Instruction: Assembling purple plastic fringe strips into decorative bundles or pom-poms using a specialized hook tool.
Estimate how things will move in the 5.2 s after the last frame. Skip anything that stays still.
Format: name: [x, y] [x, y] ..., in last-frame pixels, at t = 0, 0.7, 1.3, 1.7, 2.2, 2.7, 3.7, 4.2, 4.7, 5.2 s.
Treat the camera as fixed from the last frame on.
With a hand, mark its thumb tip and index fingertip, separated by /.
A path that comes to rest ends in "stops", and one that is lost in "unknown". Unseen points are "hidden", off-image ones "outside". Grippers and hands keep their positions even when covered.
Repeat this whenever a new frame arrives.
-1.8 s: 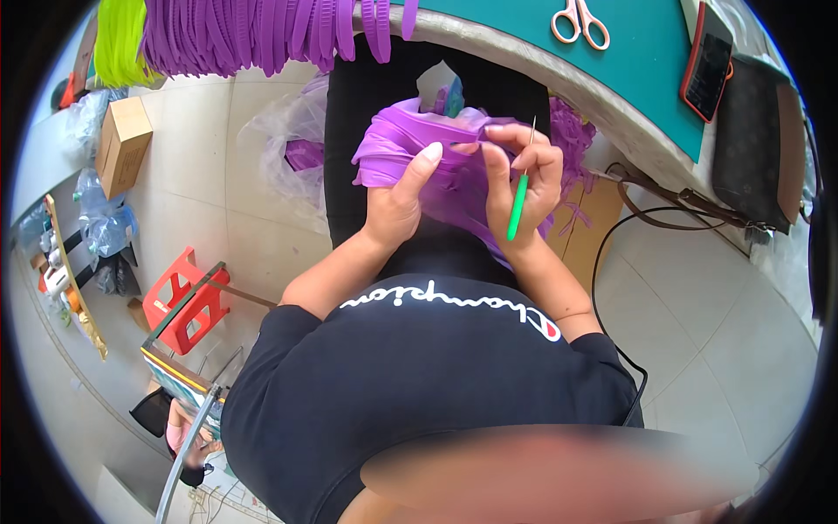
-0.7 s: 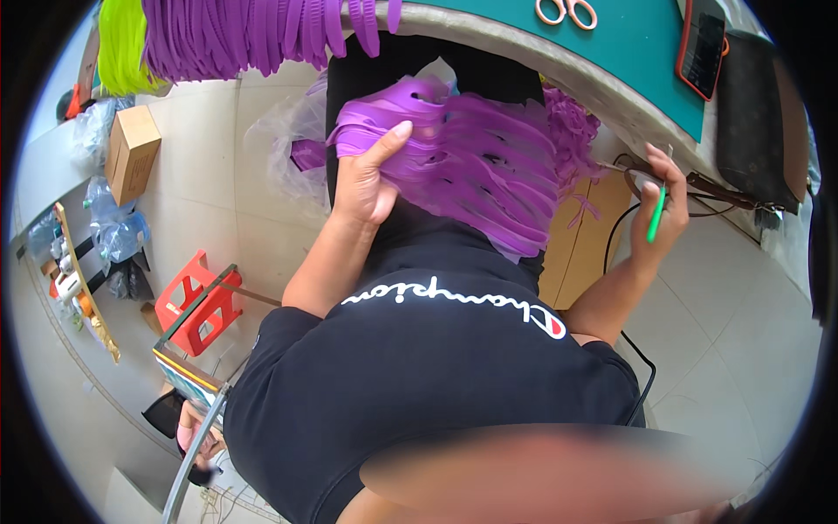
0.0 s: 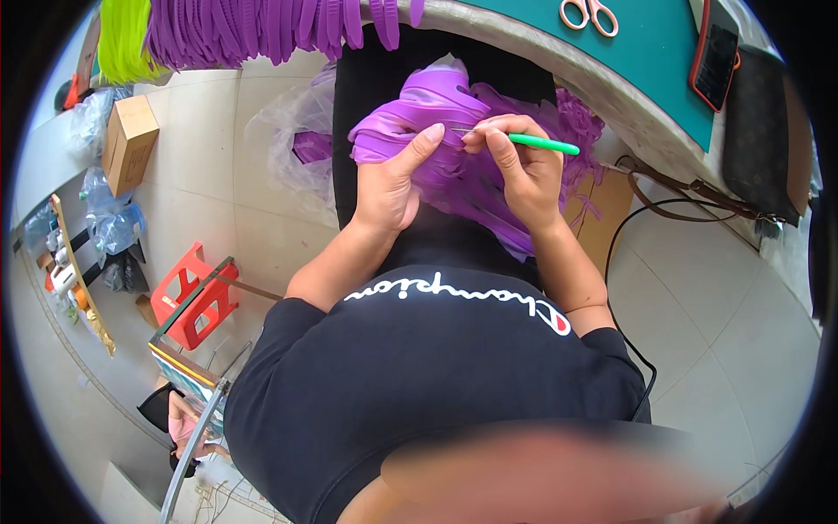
purple plastic fringe strip bundle: [445, 151] [452, 145] [455, 149] [476, 157] [445, 148] [438, 140] [434, 140] [440, 147] stops
green-handled hook tool: [530, 140] [504, 172] [728, 295] [684, 223] [538, 148] [508, 136] [524, 148] [508, 167] [523, 160] [669, 228]
left hand: [440, 127]/[441, 106] [442, 130]/[444, 115] [359, 101]/[366, 93] [395, 130]/[391, 113] [431, 147]/[418, 104] [418, 139]/[418, 111] [421, 137]/[413, 110] [426, 134]/[422, 113] [435, 136]/[427, 114] [385, 115]/[374, 97]
right hand: [492, 136]/[482, 130] [462, 136]/[497, 150] [742, 273]/[736, 279] [673, 187]/[684, 206] [498, 138]/[488, 130] [467, 134]/[460, 129] [478, 130]/[483, 122] [463, 139]/[483, 143] [463, 142]/[491, 145] [668, 175]/[667, 159]

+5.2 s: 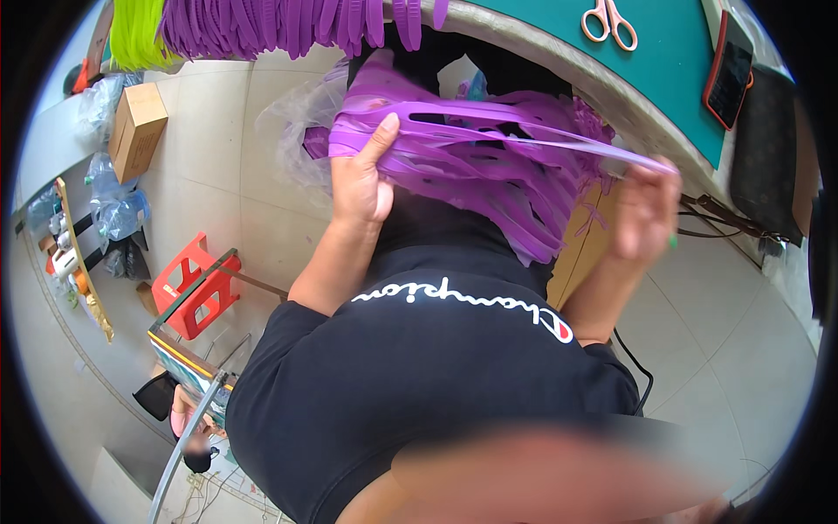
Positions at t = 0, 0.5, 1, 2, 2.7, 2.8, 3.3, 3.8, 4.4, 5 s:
purple plastic fringe strip bundle: [452, 157] [454, 162] [453, 158] [437, 145] [448, 146] [451, 145] [461, 150] stops
green-handled hook tool: [672, 240] [675, 241] [678, 242] [509, 149] [531, 146] [542, 157] [624, 194] [717, 280] [644, 211] [638, 180]
left hand: [393, 119]/[382, 100] [370, 118]/[364, 105] [370, 138]/[368, 112] [418, 142]/[402, 113] [443, 144]/[430, 115] [441, 142]/[428, 114] [412, 133]/[394, 104] [361, 120]/[360, 100] [367, 131]/[388, 122] [370, 126]/[373, 106]
right hand: [673, 186]/[673, 171] [738, 291]/[737, 294] [672, 194]/[673, 208] [464, 134]/[453, 125] [480, 130]/[479, 121] [495, 133]/[488, 121] [612, 125]/[621, 153] [725, 244]/[722, 258] [624, 164]/[637, 182] [622, 149]/[635, 161]

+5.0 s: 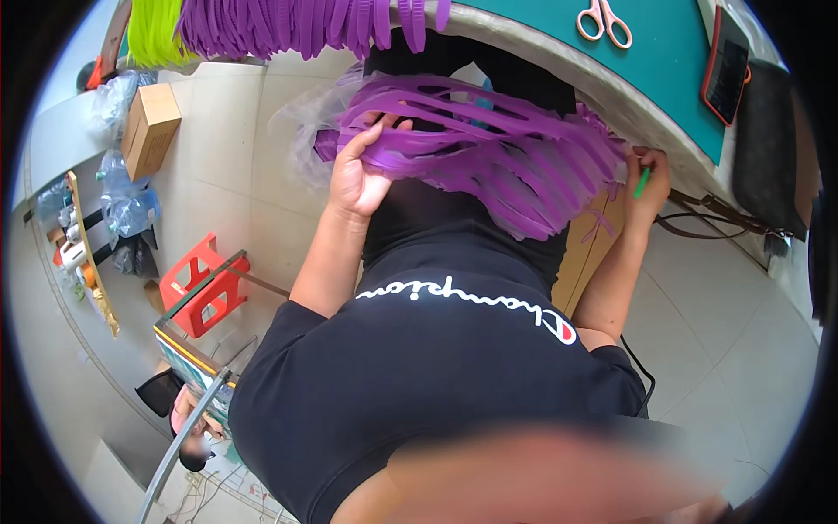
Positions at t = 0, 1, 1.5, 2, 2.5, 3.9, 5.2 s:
purple plastic fringe strip bundle: [465, 147] [444, 140] [444, 141] [460, 147] [466, 144] [442, 146] [448, 142]
green-handled hook tool: [643, 181] [524, 139] [516, 133] [637, 185] [748, 295] [533, 156] [606, 180]
left hand: [375, 127]/[379, 108] [419, 137]/[414, 106] [429, 139]/[430, 124] [404, 133]/[395, 106] [365, 121]/[355, 98] [417, 154]/[387, 103] [403, 132]/[388, 112]
right hand: [627, 150]/[639, 161] [468, 137]/[467, 132] [459, 134]/[459, 127] [602, 129]/[607, 132] [744, 262]/[737, 258] [485, 143]/[499, 136] [575, 136]/[581, 131]

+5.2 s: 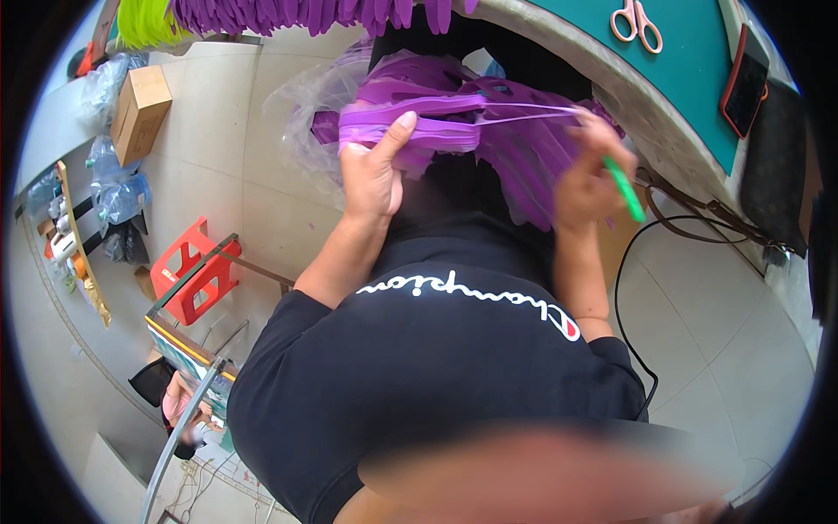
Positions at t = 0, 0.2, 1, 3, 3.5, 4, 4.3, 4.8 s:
purple plastic fringe strip bundle: [458, 128] [461, 125] [459, 129] [457, 121] [463, 113] [450, 112] [451, 111] [463, 113]
green-handled hook tool: [619, 181] [723, 259] [620, 166] [733, 280] [691, 205] [538, 140] [535, 146] [643, 181]
left hand: [411, 116]/[395, 94] [383, 105]/[367, 84] [395, 126]/[396, 113] [339, 104]/[325, 86] [380, 126]/[383, 109] [447, 144]/[443, 117] [445, 142]/[441, 115] [406, 124]/[389, 94]
right hand: [591, 133]/[597, 128] [725, 224]/[722, 223] [584, 152]/[578, 151] [734, 250]/[730, 247] [675, 181]/[669, 180] [497, 136]/[488, 134] [487, 139]/[485, 134] [625, 141]/[625, 136]

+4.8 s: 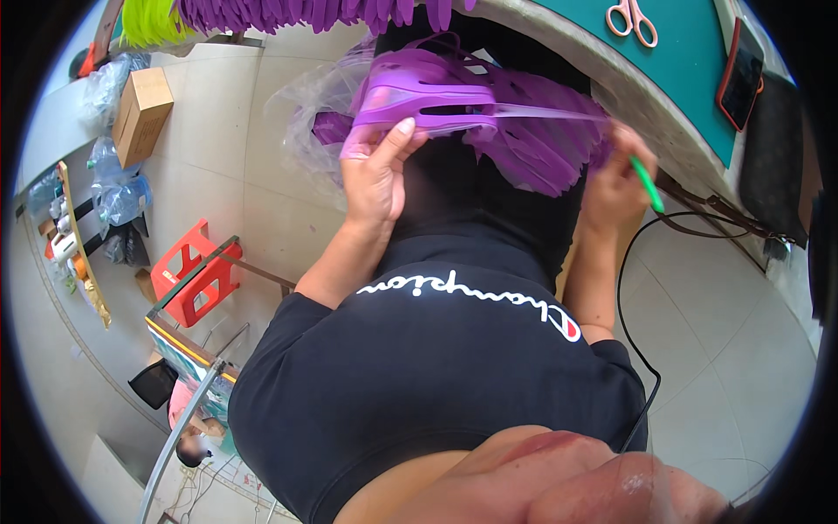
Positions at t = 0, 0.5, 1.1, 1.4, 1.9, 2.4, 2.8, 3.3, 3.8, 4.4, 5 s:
purple plastic fringe strip bundle: [465, 111] [470, 116] [492, 123] [472, 115] [452, 148] [438, 149] [440, 143] [435, 146] [448, 146] [463, 145] [557, 180]
green-handled hook tool: [644, 179] [737, 288] [683, 219] [686, 233] [560, 125] [517, 113] [496, 145] [511, 135] [571, 129] [564, 207] [648, 223]
left hand: [408, 123]/[392, 93] [356, 115]/[343, 92] [449, 166]/[442, 147] [521, 144]/[499, 108] [449, 141]/[457, 131] [432, 142]/[436, 126] [432, 141]/[432, 123] [441, 149]/[440, 124] [442, 149]/[440, 122] [465, 150]/[487, 157] [557, 187]/[589, 92]
right hand: [626, 139]/[625, 135] [742, 265]/[734, 264] [654, 199]/[646, 179] [647, 212]/[636, 186] [518, 126]/[504, 123] [474, 121]/[465, 122] [461, 129]/[460, 125] [461, 140]/[487, 129] [527, 96]/[558, 113] [558, 175]/[582, 185] [612, 160]/[652, 194]

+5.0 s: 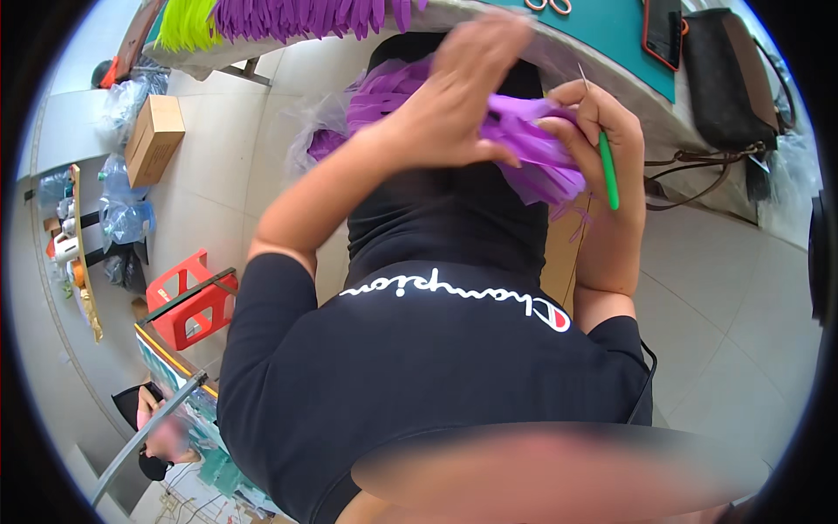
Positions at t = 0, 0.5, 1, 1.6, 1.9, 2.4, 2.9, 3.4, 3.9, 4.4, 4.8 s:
purple plastic fringe strip bundle: [511, 134] [569, 81] [608, 178] [453, 155] [460, 163] [454, 171] [452, 169] [474, 167] [442, 165] [420, 154] [427, 150]
green-handled hook tool: [605, 157] [653, 159] [786, 144] [528, 137] [563, 169] [571, 161] [550, 161] [607, 146] [562, 173] [486, 199] [483, 174]
right hand: [555, 107]/[600, 129] [647, 124]/[633, 77] [749, 38]/[740, 30] [498, 82]/[517, 112] [538, 110]/[529, 111] [528, 146]/[516, 137] [508, 147]/[501, 140] [577, 95]/[573, 89] [513, 132]/[509, 125] [456, 160]/[453, 154] [465, 149]/[466, 146]

